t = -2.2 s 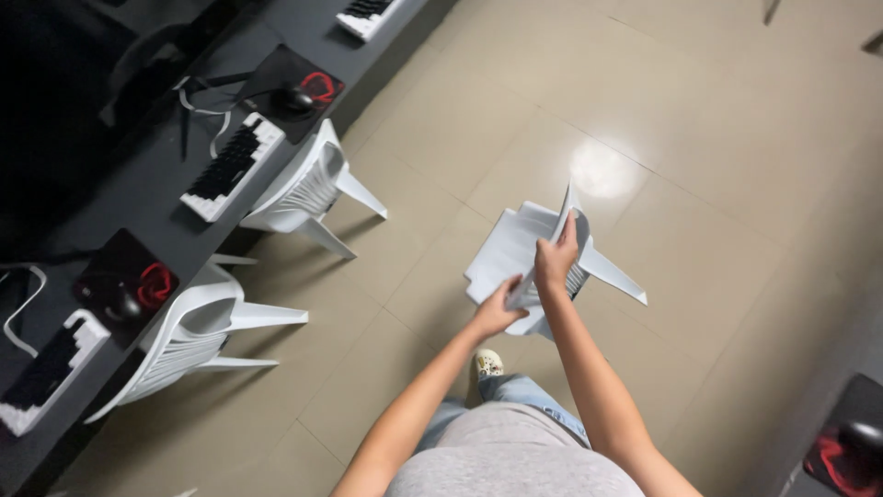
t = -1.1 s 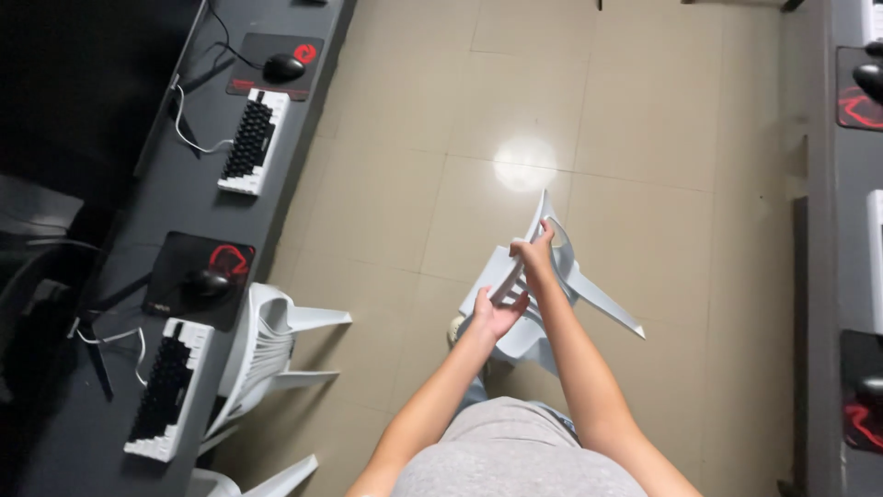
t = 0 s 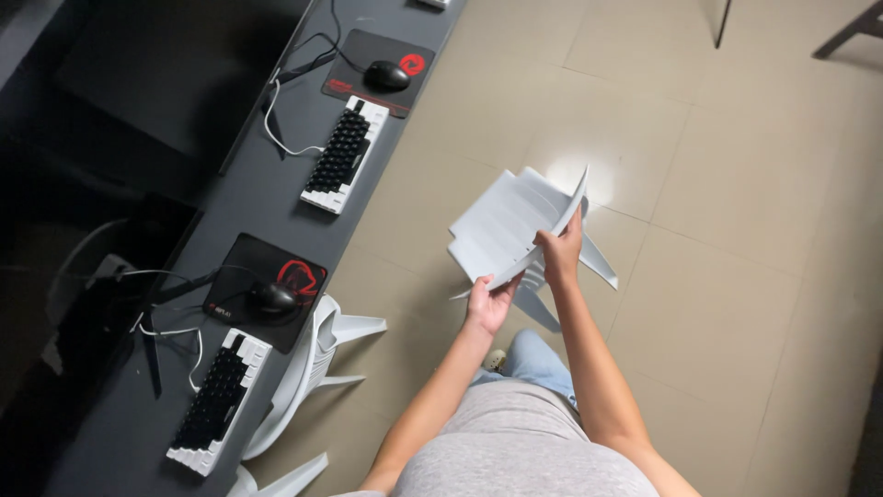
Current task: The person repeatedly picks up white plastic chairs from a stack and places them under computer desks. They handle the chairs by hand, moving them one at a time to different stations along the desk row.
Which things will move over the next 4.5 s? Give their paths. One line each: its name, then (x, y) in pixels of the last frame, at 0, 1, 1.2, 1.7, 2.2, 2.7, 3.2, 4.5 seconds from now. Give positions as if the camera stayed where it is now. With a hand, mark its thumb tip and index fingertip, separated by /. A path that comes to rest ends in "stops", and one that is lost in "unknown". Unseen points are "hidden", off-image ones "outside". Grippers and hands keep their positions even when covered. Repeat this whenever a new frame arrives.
white plastic chair: (524, 232) (434, 210) (438, 210) (445, 217) (450, 220) (460, 222) (456, 220) (475, 153)
left hand: (491, 276)/(507, 265) (416, 232)/(415, 224) (415, 229)/(416, 222) (416, 234)/(421, 232) (419, 232)/(420, 230) (416, 236)/(414, 236) (411, 233)/(407, 234) (400, 273)/(395, 266)
right hand: (538, 234)/(564, 191) (437, 180)/(434, 160) (437, 158)/(436, 138) (446, 158)/(441, 149) (447, 161)/(445, 154) (448, 162)/(447, 157) (442, 161)/(444, 163) (409, 237)/(405, 247)

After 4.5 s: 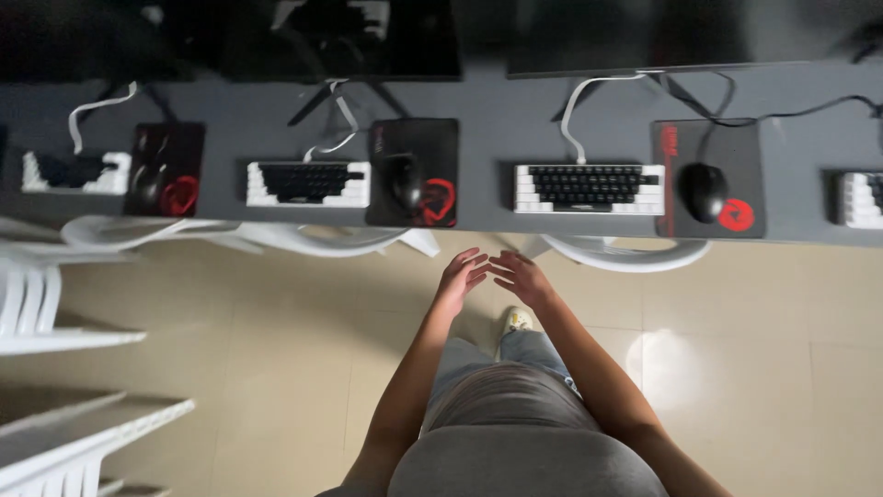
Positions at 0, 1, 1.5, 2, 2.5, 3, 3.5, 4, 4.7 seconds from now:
white plastic chair: hidden hidden (9, 237) (9, 237) (9, 237) (9, 237) (9, 237) (49, 238) (62, 241)
left hand: (472, 261)/(478, 250) (299, 434)/(301, 413) (192, 452)/(193, 433) (118, 422)/(121, 406) (26, 394)/(42, 376) outside outside (8, 197)/(33, 195) (21, 177)/(38, 192)
right hand: (512, 255)/(501, 251) (336, 368)/(326, 361) (232, 353)/(224, 352) (145, 329)/(140, 333) (69, 307)/(71, 307) (43, 228)/(50, 226) (38, 190)/(53, 174) (55, 187)/(77, 192) (82, 198)/(99, 204)

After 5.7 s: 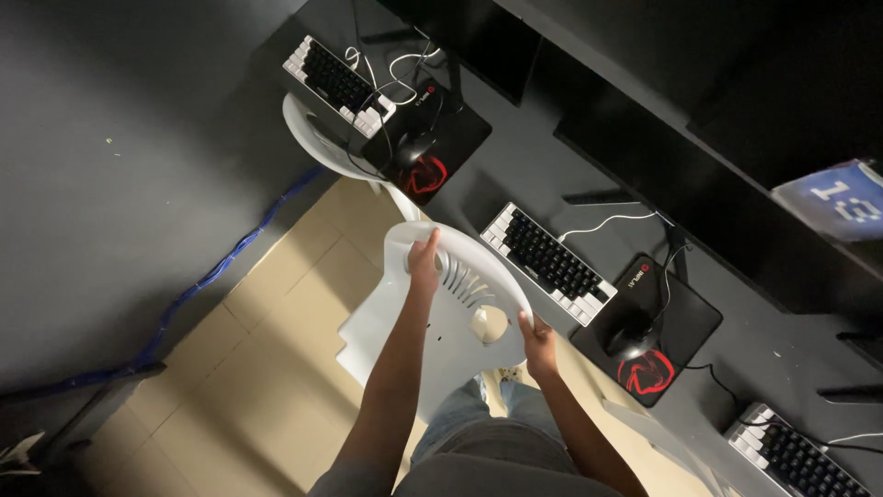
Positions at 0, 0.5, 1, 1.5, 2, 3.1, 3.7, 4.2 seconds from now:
white plastic chair: (441, 315) (441, 314) (446, 314) (442, 316) (443, 317) (428, 299) (428, 299) (408, 310)
left hand: (434, 230)/(438, 236) (434, 230)/(434, 233) (438, 231)/(439, 243) (433, 231)/(438, 232) (434, 235)/(437, 236) (411, 289)/(412, 283) (379, 310)/(382, 304) (340, 311)/(325, 291)
right hand: (522, 313)/(513, 310) (522, 313)/(516, 307) (522, 313)/(520, 307) (513, 310)/(528, 307) (517, 309)/(524, 299) (491, 326)/(510, 302) (492, 345)/(513, 338) (434, 366)/(454, 365)

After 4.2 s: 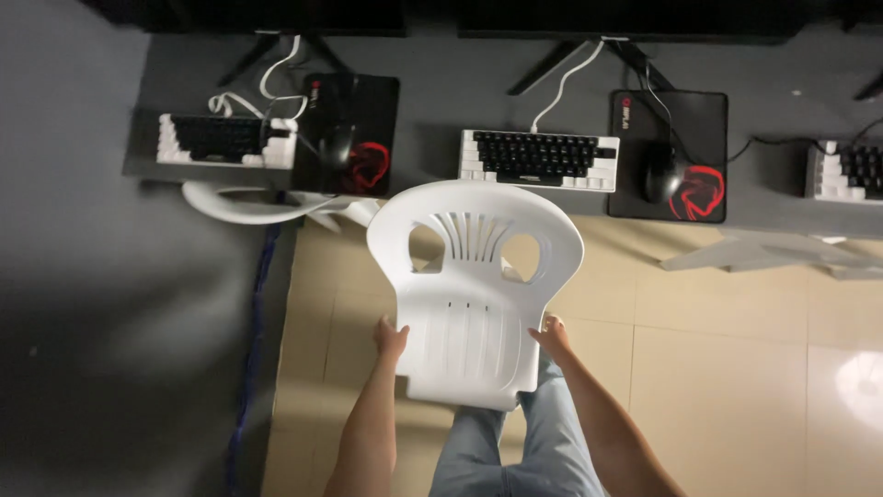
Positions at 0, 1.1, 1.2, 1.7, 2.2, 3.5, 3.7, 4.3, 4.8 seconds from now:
white plastic chair: (472, 287) (485, 290) (487, 290) (499, 287) (500, 270) (510, 277) (495, 280) (533, 272) (633, 294)
left hand: (410, 322)/(387, 311) (426, 332)/(404, 331) (428, 332)/(405, 331) (432, 330)/(404, 328) (424, 319)/(403, 327) (416, 377)/(411, 385) (403, 376)/(401, 393) (419, 347)/(406, 343) (495, 316)/(476, 316)
right hand: (528, 328)/(548, 316) (526, 347)/(543, 344) (528, 345)/(543, 342) (556, 331)/(556, 336) (583, 315)/(570, 318) (616, 338)/(599, 334) (606, 344)/(590, 340) (628, 357)/(611, 355) (691, 401)/(664, 400)

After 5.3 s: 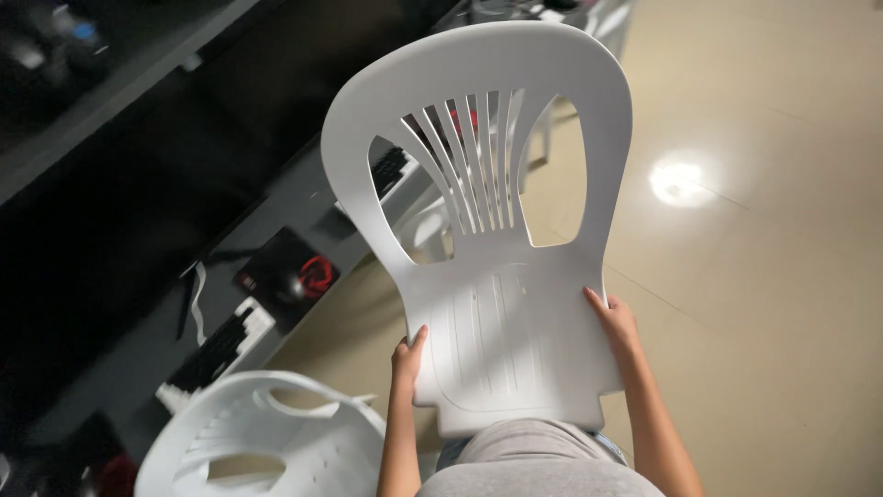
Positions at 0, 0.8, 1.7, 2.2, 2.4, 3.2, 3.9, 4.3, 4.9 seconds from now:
white plastic chair: (490, 248) (597, 208) (650, 142) (695, 92) (691, 84) (716, 34) (744, 82) (732, 97) (651, 42)
left hand: (425, 329)/(424, 343) (500, 192)/(505, 200) (556, 109)/(571, 111) (585, 51)/(593, 53) (591, 44)/(595, 42) (638, 4)/outside (715, 28)/(702, 40) (706, 71)/(695, 72) (700, 57)/(686, 20)
right hand: (587, 291)/(587, 303) (691, 248)/(680, 252) (809, 166)/(779, 156) (850, 97)/(831, 97) (830, 97)/(821, 90) (797, 50)/(804, 37) (748, 91)/(762, 75) (728, 138)/(746, 110) (635, 121)/(648, 107)

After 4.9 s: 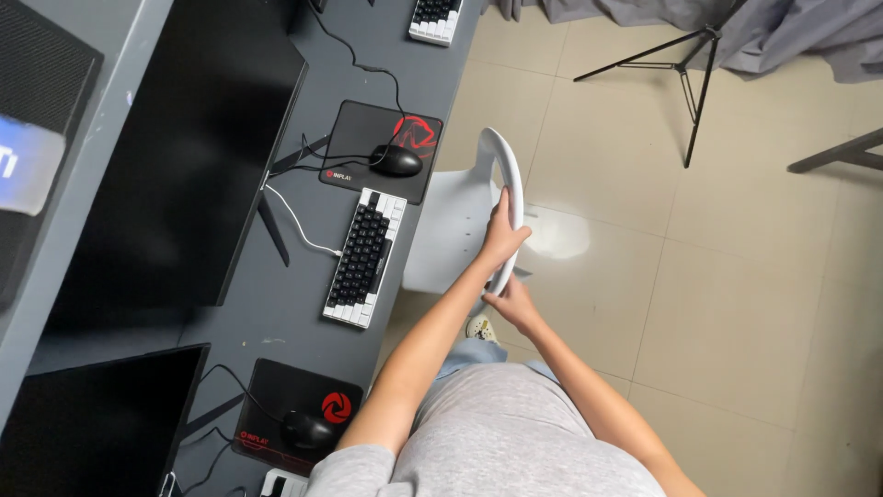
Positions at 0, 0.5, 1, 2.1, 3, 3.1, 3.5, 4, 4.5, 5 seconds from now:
white plastic chair: (476, 224) (461, 218) (437, 269) (379, 297) (370, 300) (369, 298) (412, 259) (412, 259) (412, 259) hidden
left hand: (527, 230)/(504, 186) (508, 246)/(495, 202) (481, 289)/(469, 256) (371, 331)/(369, 326) (360, 340)/(359, 337) (359, 344)/(358, 340) (378, 386)/(375, 377) outside outside outside
right hand: (485, 298)/(494, 271) (491, 264)/(485, 267) (479, 255)/(474, 264) (385, 273)/(387, 282) (372, 269)/(378, 279) (371, 271)/(378, 281) (378, 353)/(372, 346) outside outside outside

